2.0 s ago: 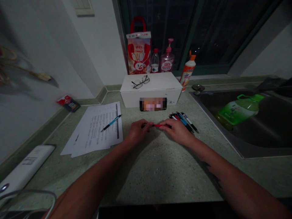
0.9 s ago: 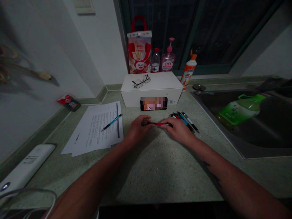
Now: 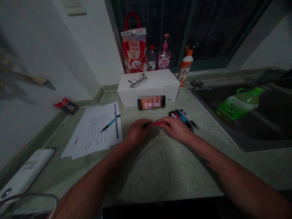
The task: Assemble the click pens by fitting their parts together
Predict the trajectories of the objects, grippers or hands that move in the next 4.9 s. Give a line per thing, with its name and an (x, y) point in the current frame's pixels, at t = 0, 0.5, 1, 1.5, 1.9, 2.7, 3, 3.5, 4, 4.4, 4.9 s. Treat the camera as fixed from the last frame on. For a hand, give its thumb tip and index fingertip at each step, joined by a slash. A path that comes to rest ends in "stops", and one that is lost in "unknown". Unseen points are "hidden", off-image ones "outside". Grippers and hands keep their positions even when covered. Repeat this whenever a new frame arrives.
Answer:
red pen barrel: (160, 123) (166, 118) (162, 124) (157, 122) stops
black pen grip section: (147, 125) (142, 123) (142, 123) (141, 122) (143, 123) (145, 126) (145, 126) (149, 128) (151, 128) (156, 122) (155, 122)
thin white ink refill: hidden (153, 118) (149, 120) (149, 118) (152, 120) (156, 123) (158, 126) (157, 128) (156, 129) stops
left hand: (150, 125)/(153, 124) (145, 122)/(147, 123) (145, 122)/(146, 123) (144, 120)/(145, 122) (146, 122)/(148, 123) (148, 125)/(150, 124) (148, 125)/(150, 124) (156, 131)/(156, 119) (158, 136)/(156, 116) (151, 125)/(151, 122) (149, 123)/(151, 123)
right hand: (159, 125)/(156, 125) (165, 119)/(162, 119) (165, 124)/(160, 125) (157, 123)/(154, 120) (160, 123)/(156, 119) (163, 121)/(162, 123) (165, 123)/(164, 125) (158, 129)/(149, 127) (158, 131)/(152, 130) (160, 121)/(162, 127) (160, 122)/(161, 125)

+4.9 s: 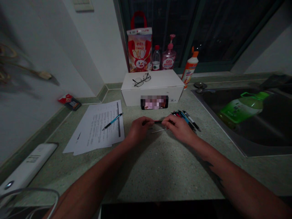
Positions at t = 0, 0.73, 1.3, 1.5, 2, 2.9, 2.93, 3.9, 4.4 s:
black pen grip section: (158, 122) (160, 124) (160, 130) (162, 135) (162, 125) (161, 125) (161, 125) (158, 122) (160, 124)
left hand: (151, 123)/(153, 123) (152, 124)/(154, 124) (144, 122)/(146, 123) (144, 126)/(146, 127) (154, 127)/(154, 127) (155, 126)/(156, 125) stops
right hand: (163, 122)/(164, 126) (159, 126)/(158, 123) (161, 132)/(159, 130) (161, 138)/(157, 133) (162, 127)/(161, 126) (161, 127)/(159, 123) stops

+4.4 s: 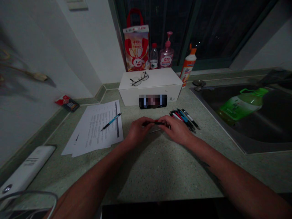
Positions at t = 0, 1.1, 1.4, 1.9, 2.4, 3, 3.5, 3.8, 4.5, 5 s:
black pen grip section: (159, 123) (163, 135) stops
left hand: (152, 124)/(154, 123) (148, 128)/(149, 129) (149, 128)/(150, 129) (151, 128)/(151, 129) (149, 128)/(149, 130) (149, 128)/(149, 130) (149, 125)/(150, 126) (147, 125)/(148, 126) (151, 123)/(152, 125) (151, 128)/(152, 130)
right hand: (159, 126)/(157, 122) (164, 126)/(165, 128) (164, 126)/(164, 129) (162, 126)/(163, 129) (162, 126)/(163, 129) (162, 127)/(163, 129) (160, 124)/(158, 122) (162, 122)/(161, 122) (159, 125)/(156, 124) (161, 120)/(160, 117)

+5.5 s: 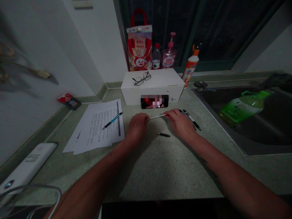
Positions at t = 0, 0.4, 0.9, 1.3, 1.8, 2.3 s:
black pen grip section: (165, 135) (165, 135) (165, 135) (164, 136) (149, 114) (150, 115)
left hand: (147, 119)/(148, 122) (146, 118)/(148, 122) (155, 122)/(155, 114) (161, 136)/(162, 135) (146, 117)/(148, 115) (146, 117)/(149, 115)
right hand: (168, 116)/(163, 115) (167, 117)/(163, 116) (168, 121)/(157, 113) (167, 118)/(160, 111) (169, 119)/(160, 114) (171, 119)/(160, 115)

